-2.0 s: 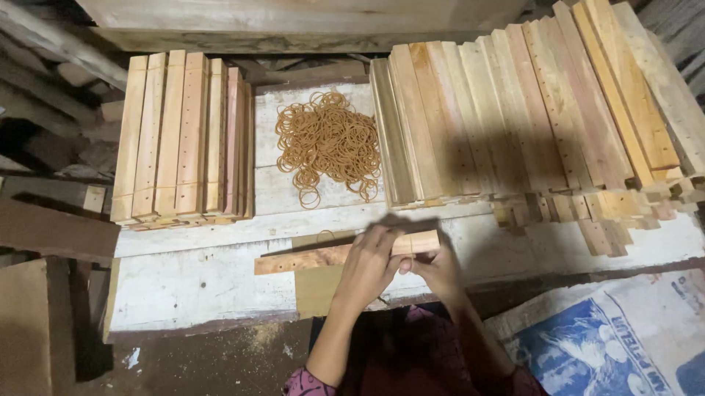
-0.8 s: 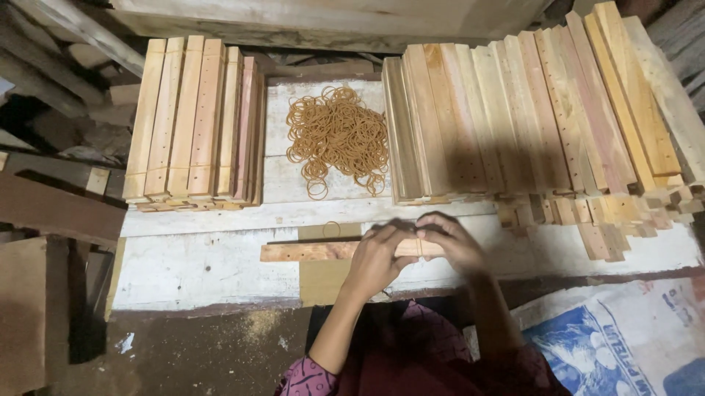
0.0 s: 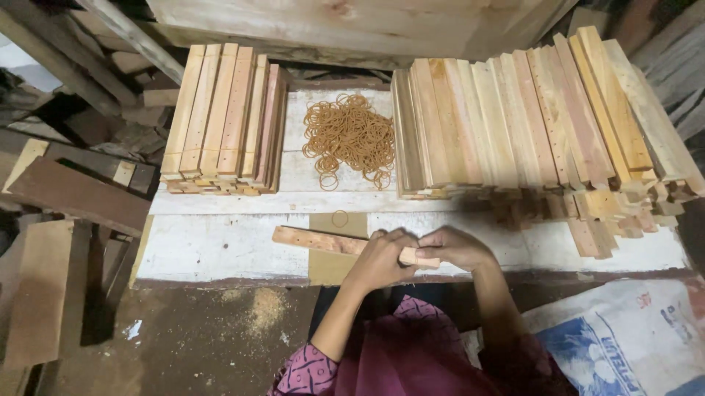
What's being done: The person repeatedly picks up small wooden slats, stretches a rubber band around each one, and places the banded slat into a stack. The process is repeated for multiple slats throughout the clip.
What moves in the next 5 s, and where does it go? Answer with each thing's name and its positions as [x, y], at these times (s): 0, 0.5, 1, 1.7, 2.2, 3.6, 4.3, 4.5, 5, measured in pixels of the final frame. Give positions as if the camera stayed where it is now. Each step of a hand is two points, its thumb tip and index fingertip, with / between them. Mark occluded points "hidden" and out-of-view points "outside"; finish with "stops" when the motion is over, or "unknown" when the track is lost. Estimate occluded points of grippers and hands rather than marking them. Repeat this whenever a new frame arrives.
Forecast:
pinkish-brown wooden slat bundle with holes: [356, 246] [361, 200] [337, 198] [329, 229] [327, 227] [331, 226] [322, 213] [330, 219] [333, 232]
tan rubber band: [339, 218] [339, 218] [339, 218] [339, 218] [347, 205] [389, 229] [398, 241] [405, 225] [399, 231]
left hand: [417, 270]/[418, 249] [393, 231]/[350, 208] [314, 233]/[322, 206] [309, 247]/[317, 227] [347, 207]/[345, 190] [386, 233]/[380, 209] [380, 210]/[372, 192] [387, 224]/[383, 201] [386, 241]/[383, 213]
right hand: [420, 251]/[414, 247] [369, 267]/[377, 234] [378, 181]/[391, 159] [384, 206]/[384, 203] [348, 202]/[348, 195] [387, 224]/[393, 205] [433, 242]/[423, 235] [429, 219]/[420, 218] [408, 212]/[407, 215]

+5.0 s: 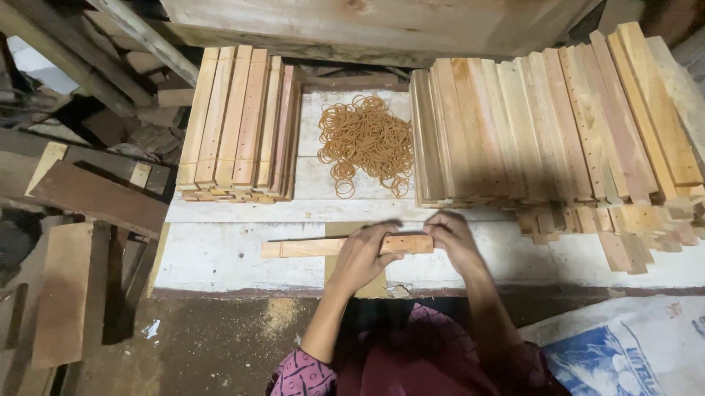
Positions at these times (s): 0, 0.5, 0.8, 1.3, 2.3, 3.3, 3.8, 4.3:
pinkish-brown wooden slat bundle with holes: [347, 246] [345, 246] [344, 247] [343, 248] [349, 269] [264, 119] stops
tan rubber band: [414, 242] [392, 243] hidden hidden hidden hidden hidden hidden
left hand: [402, 258]/[399, 228] [398, 261]/[393, 238] [403, 266]/[396, 241] [403, 265]/[398, 239] [404, 304]/[401, 280] [259, 149]/[269, 140] [213, 130]/[199, 127] [205, 137]/[193, 129]
right hand: [424, 224]/[424, 226] [399, 265]/[388, 238] [406, 266]/[409, 254] [411, 259]/[410, 250] [415, 289]/[401, 288] [272, 160]/[284, 137] [264, 142]/[281, 122] [257, 149]/[277, 130]

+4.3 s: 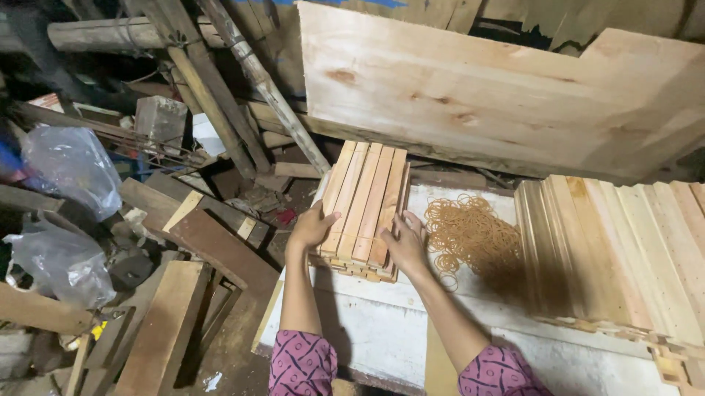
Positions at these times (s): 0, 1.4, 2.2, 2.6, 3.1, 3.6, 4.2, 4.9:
yellow wooden slat bundle: outside outside outside outside [680, 333] [474, 340] [474, 333] [468, 334]
left hand: [339, 215]/[326, 205] outside outside outside [614, 371]/[622, 343] [411, 327]/[392, 314] [382, 324]/[383, 316] [388, 323]/[383, 317]
right hand: [379, 231]/[395, 217] outside outside outside [683, 338]/outside [535, 359]/[566, 346] [532, 349]/[564, 336] [528, 348]/[556, 335]

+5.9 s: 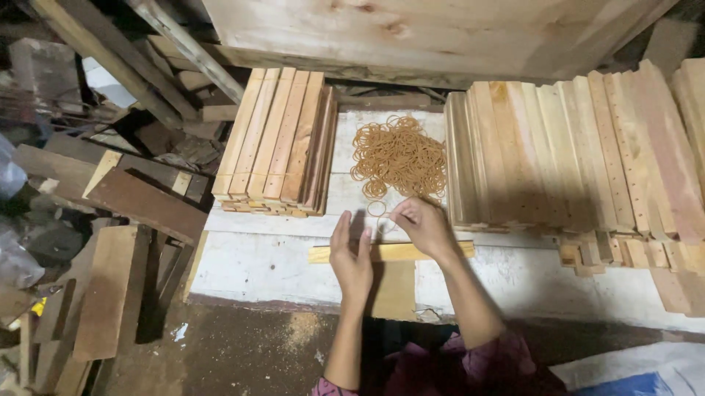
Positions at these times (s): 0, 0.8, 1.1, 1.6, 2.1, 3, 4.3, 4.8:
yellow wooden slat bundle: [391, 252] [388, 253] [386, 255] [390, 255] [391, 253] [392, 265] [393, 252] [399, 264]
tan rubber band: [384, 221] [483, 261] [483, 256] [453, 261] [454, 251] [457, 269] hidden [333, 301]
left hand: [370, 231]/[350, 213] [478, 268]/[464, 236] [450, 265]/[444, 244] [454, 267]/[445, 243] [456, 261]/[444, 242] [451, 282]/[447, 258] [414, 282]/[396, 263] [396, 287]/[399, 257]
right hand: [396, 218]/[393, 212] [493, 270]/[501, 271] [486, 260]/[488, 248] [443, 278]/[444, 268] [492, 267]/[480, 264] [457, 283]/[450, 257] [412, 285]/[404, 259] [471, 243]/[482, 225]

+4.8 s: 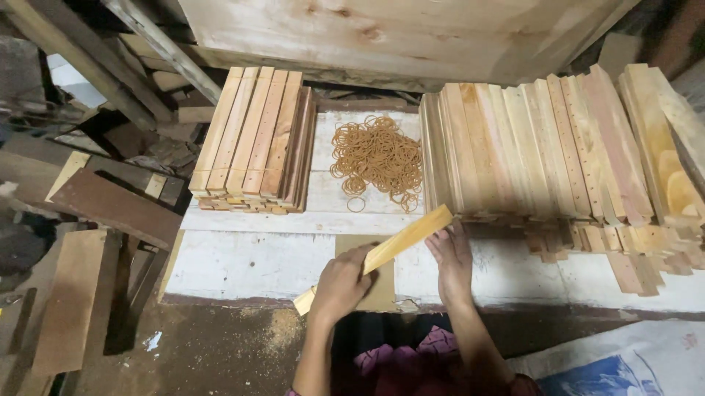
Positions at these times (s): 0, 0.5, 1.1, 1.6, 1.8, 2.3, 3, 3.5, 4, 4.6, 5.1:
yellow wooden slat bundle: [377, 256] [366, 248] [364, 249] [359, 249] [358, 246] [362, 251] [367, 249] [366, 238] [367, 261] [365, 259] [368, 268]
tan rubber band: [313, 294] [303, 255] [303, 252] [303, 252] [302, 250] [304, 253] [301, 250] [299, 247] [301, 255] [301, 256] [304, 250]
tan rubber band: hidden hidden hidden [400, 193] [399, 190] [410, 224] [439, 246] [432, 259] [428, 261] hidden hidden
left hand: [374, 276]/[377, 247] [383, 264]/[385, 237] [400, 258]/[399, 238] [399, 258]/[397, 237] [408, 252]/[400, 220] [405, 226]/[410, 218] [422, 261]/[414, 240] [420, 241]/[415, 221] [423, 278]/[422, 249] [417, 280]/[415, 256] [422, 298]/[425, 272]
right hand: [444, 233]/[455, 217] [446, 242]/[447, 233] [424, 231]/[423, 222] [407, 202]/[406, 196] [404, 186]/[409, 188] [425, 222]/[426, 216] [429, 260]/[432, 228] [466, 261]/[457, 250] [434, 253]/[430, 250] [419, 283]/[413, 256] [430, 281]/[417, 290]

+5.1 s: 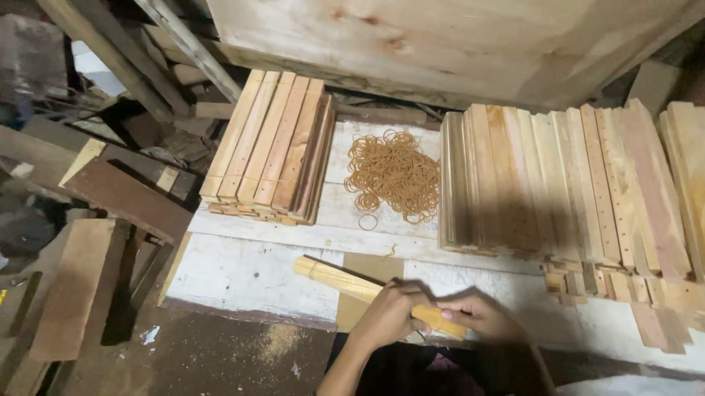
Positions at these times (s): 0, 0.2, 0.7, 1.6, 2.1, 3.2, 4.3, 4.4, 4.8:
yellow wooden slat bundle: [377, 296] [401, 300] [340, 172] [234, 126] [236, 124] [256, 127] stops
pale pink wooden slat with holes: [655, 187] [655, 187] [655, 187] [655, 187] [655, 187] [655, 187] [657, 189] [634, 195] [484, 261]
tan rubber band: [312, 268] [340, 246] hidden hidden hidden hidden hidden hidden hidden
left hand: [431, 333]/[436, 306] [436, 351]/[453, 336] [345, 209]/[334, 184] [231, 151]/[230, 139] [229, 149]/[231, 136] [623, 268]/[631, 256] [618, 219]/[616, 212] [623, 231]/[615, 225] [450, 283]/[472, 262]
right hand: [441, 316]/[426, 322] [453, 340]/[440, 341] [348, 227]/[357, 195] [225, 162]/[241, 142] [233, 157]/[246, 137] [665, 275]/[672, 271] [648, 219]/[635, 234] [597, 241]/[609, 244] [530, 267]/[560, 247]

